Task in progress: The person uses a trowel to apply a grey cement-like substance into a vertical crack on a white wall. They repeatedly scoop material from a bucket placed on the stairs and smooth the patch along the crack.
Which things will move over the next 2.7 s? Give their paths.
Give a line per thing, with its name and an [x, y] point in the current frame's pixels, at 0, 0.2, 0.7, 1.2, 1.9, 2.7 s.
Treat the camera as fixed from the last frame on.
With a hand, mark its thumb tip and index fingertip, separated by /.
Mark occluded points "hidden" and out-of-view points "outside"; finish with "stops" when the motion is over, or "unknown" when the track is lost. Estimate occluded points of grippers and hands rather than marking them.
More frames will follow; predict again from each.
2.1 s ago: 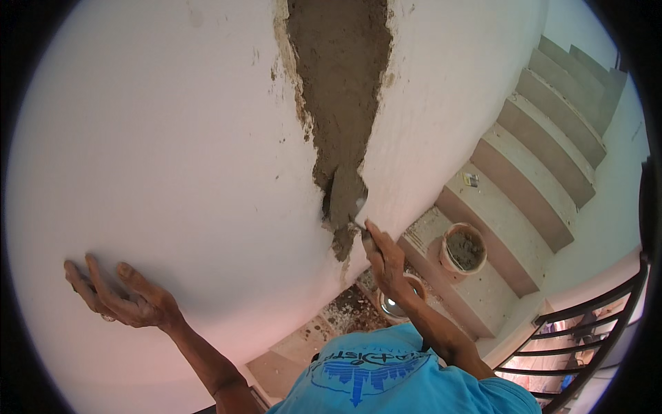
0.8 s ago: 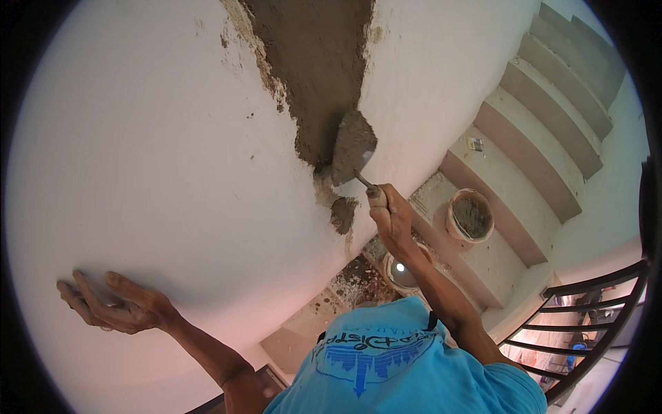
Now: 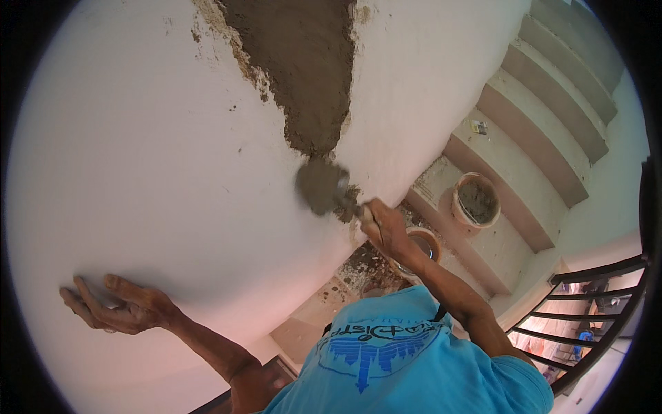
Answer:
wooden-handled metal trowel: [331, 193] [361, 240] [380, 243] [406, 274] [422, 273] [439, 262]
left hand: [105, 277]/[79, 271] [104, 281]/[76, 280] [103, 280]/[75, 275] [140, 242]/[97, 240] [124, 233]/[86, 235] [127, 231]/[87, 229]
right hand: [363, 226]/[365, 212] [394, 260]/[395, 246] [405, 266]/[403, 266] [427, 286]/[423, 291] [436, 285]/[440, 293] [454, 280]/[456, 284]

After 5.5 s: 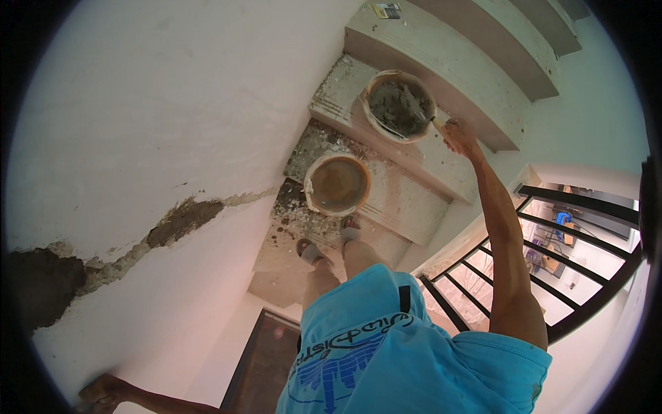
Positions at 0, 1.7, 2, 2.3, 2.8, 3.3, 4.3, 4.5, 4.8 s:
wooden-handled metal trowel: [419, 112] [415, 125] [408, 121] [400, 119] [400, 116] [375, 135] [301, 231] [295, 233] [276, 228]
right hand: [444, 128]/[445, 128] [432, 137]/[439, 145] [423, 129]/[431, 138] [418, 129]/[425, 135] [420, 136]/[420, 144] [397, 169]/[384, 169] [326, 264]/[317, 252] [317, 274]/[305, 257] [293, 281]/[284, 251]

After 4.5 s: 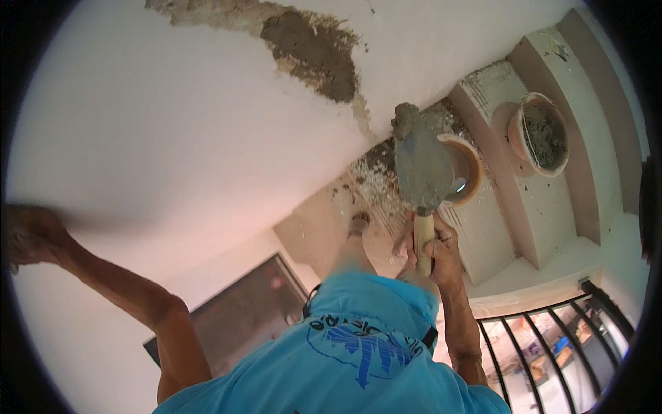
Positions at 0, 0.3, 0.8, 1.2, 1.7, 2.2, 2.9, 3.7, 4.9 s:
wooden-handled metal trowel: [423, 181] [406, 162] [360, 131] [345, 106] [284, 17] [204, 22] [225, 67] [234, 11] [280, 62]
right hand: [427, 242]/[410, 217] [389, 236]/[391, 197] [329, 236]/[346, 177] [307, 224]/[326, 164] [275, 170]/[310, 99] [259, 158]/[268, 96] [267, 188]/[275, 137] [318, 134]/[264, 96] [319, 163]/[309, 110]

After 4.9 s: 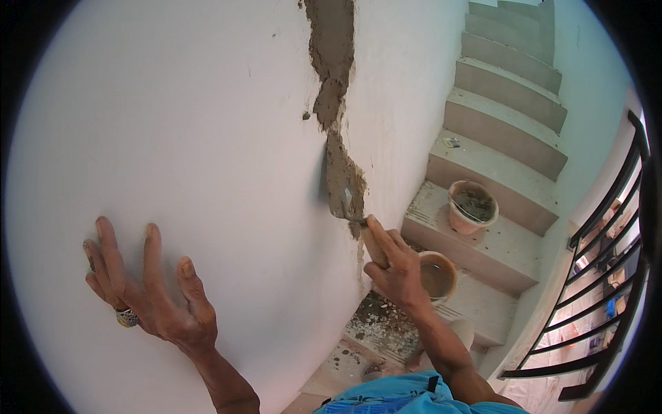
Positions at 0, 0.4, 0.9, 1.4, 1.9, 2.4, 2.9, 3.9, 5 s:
wooden-handled metal trowel: [345, 197] [346, 144] [342, 192] [319, 168] [334, 172] [341, 168] [347, 174] [346, 158] [343, 199]
right hand: [372, 261]/[373, 213] [378, 222]/[379, 169] [371, 260]/[372, 214] [356, 244]/[353, 192] [367, 243]/[367, 192] [369, 238]/[367, 188] [382, 245]/[382, 189] [387, 229]/[378, 181] [369, 266]/[366, 222]

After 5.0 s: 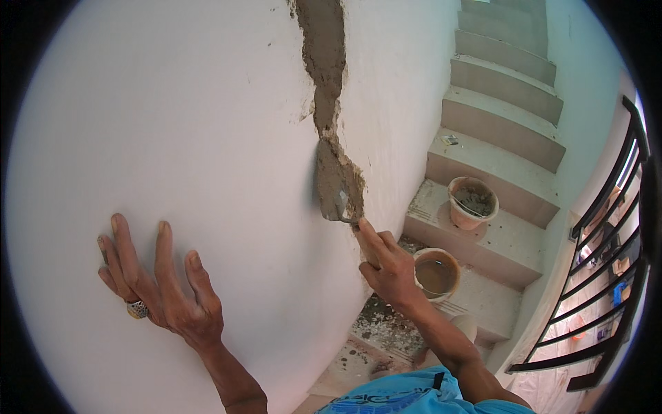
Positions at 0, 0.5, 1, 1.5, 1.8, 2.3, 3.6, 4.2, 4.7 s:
wooden-handled metal trowel: [340, 197] [326, 176] [337, 192] [398, 199] [448, 185] [406, 180] [347, 155] [343, 159] [350, 175]
right hand: [369, 261]/[363, 218] [359, 247]/[358, 198] [382, 257]/[378, 213] [414, 259]/[415, 222] [407, 230]/[391, 205] [399, 260]/[391, 228] [375, 218]/[379, 198] [372, 211]/[370, 209] [381, 224]/[378, 225]

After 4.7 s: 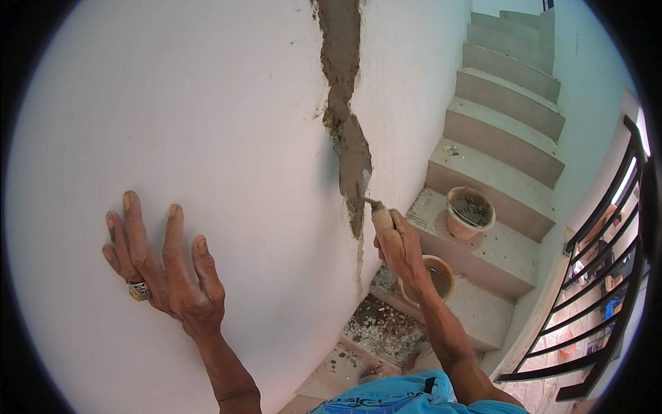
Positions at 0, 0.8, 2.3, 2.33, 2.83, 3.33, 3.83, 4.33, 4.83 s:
wooden-handled metal trowel: [356, 178] [341, 181] [332, 165] [336, 172] [340, 181] [345, 159] [341, 199] [415, 281] [440, 272]
left hand: [192, 233]/[177, 211] [186, 236]/[173, 212] [187, 236]/[171, 215] [187, 236]/[171, 216] [187, 233]/[172, 212] [186, 234]/[174, 209] [184, 235]/[170, 213] [196, 242]/[180, 221] [231, 224]/[202, 196]
right hand: [383, 227]/[380, 228] [371, 231]/[368, 228] [364, 226]/[368, 216] [364, 228]/[369, 219] [365, 231]/[370, 232] [368, 213]/[373, 209] [362, 248]/[370, 238] [420, 302]/[411, 299] [448, 270]/[442, 265]

